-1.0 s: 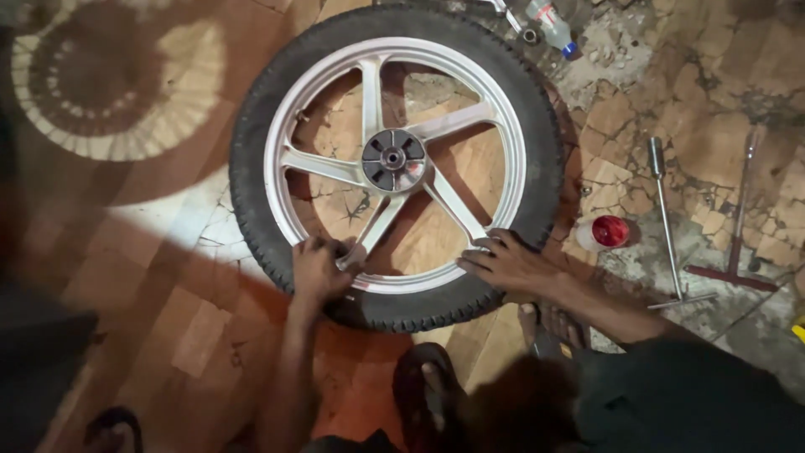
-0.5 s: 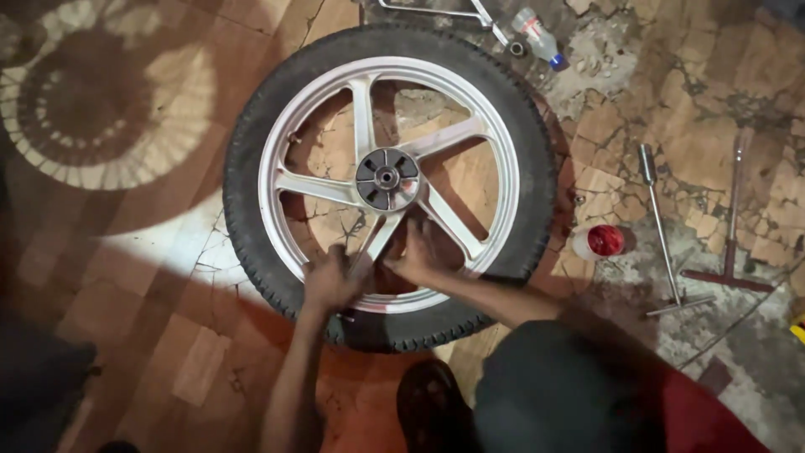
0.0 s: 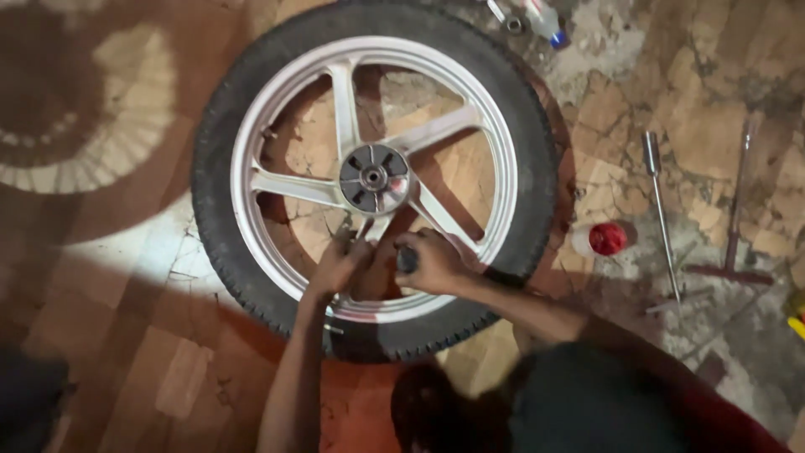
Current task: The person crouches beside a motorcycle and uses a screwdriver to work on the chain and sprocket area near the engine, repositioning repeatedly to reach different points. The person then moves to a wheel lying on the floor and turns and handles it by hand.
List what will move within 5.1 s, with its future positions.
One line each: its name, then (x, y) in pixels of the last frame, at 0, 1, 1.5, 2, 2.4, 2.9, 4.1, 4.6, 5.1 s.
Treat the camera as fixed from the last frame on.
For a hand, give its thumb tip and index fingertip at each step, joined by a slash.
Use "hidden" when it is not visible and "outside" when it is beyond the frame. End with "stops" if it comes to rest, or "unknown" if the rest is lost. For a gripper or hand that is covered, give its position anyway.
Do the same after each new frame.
black rubber hub damper: (406, 259) (426, 185) (423, 176) (412, 168) stops
left hand: (366, 242)/(366, 238) (389, 246)/(373, 223) (392, 245)/(377, 224) (394, 246)/(377, 220) (399, 277)/(368, 237) (380, 265)/(357, 230) (391, 274)/(371, 241) (390, 268)/(371, 236) (388, 265)/(368, 231)
right hand: (402, 271)/(400, 234) (431, 199)/(444, 175) (432, 208)/(435, 188) (475, 223)/(466, 176) (576, 278)/(577, 285) (599, 245)/(615, 210) (589, 249)/(614, 235) (591, 243)/(607, 234) (572, 228)/(602, 209)

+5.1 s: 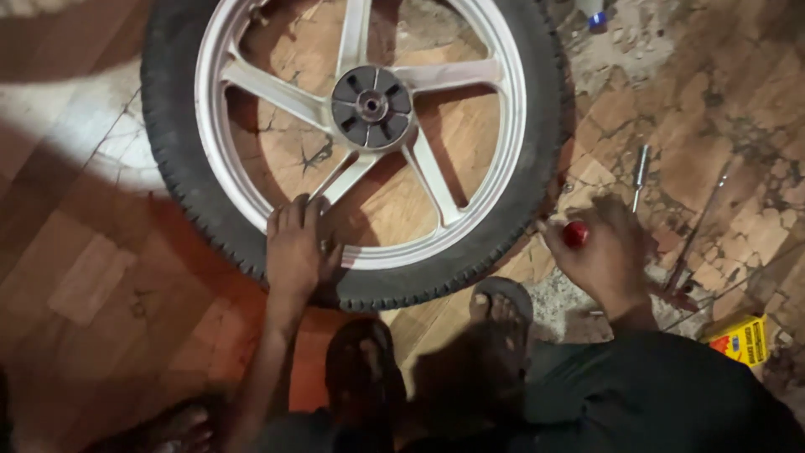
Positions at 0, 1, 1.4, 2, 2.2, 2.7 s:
left hand: (337, 241)/(320, 199) (341, 235)/(330, 199) (346, 236)/(334, 200) (355, 250)/(342, 218) (352, 247)/(339, 215) (353, 243)/(341, 209)
right hand: (536, 228)/(566, 213) (388, 177)/(398, 121) (406, 177)/(413, 128) (396, 185)/(407, 139) (396, 179)/(408, 134) (393, 172)/(410, 136)

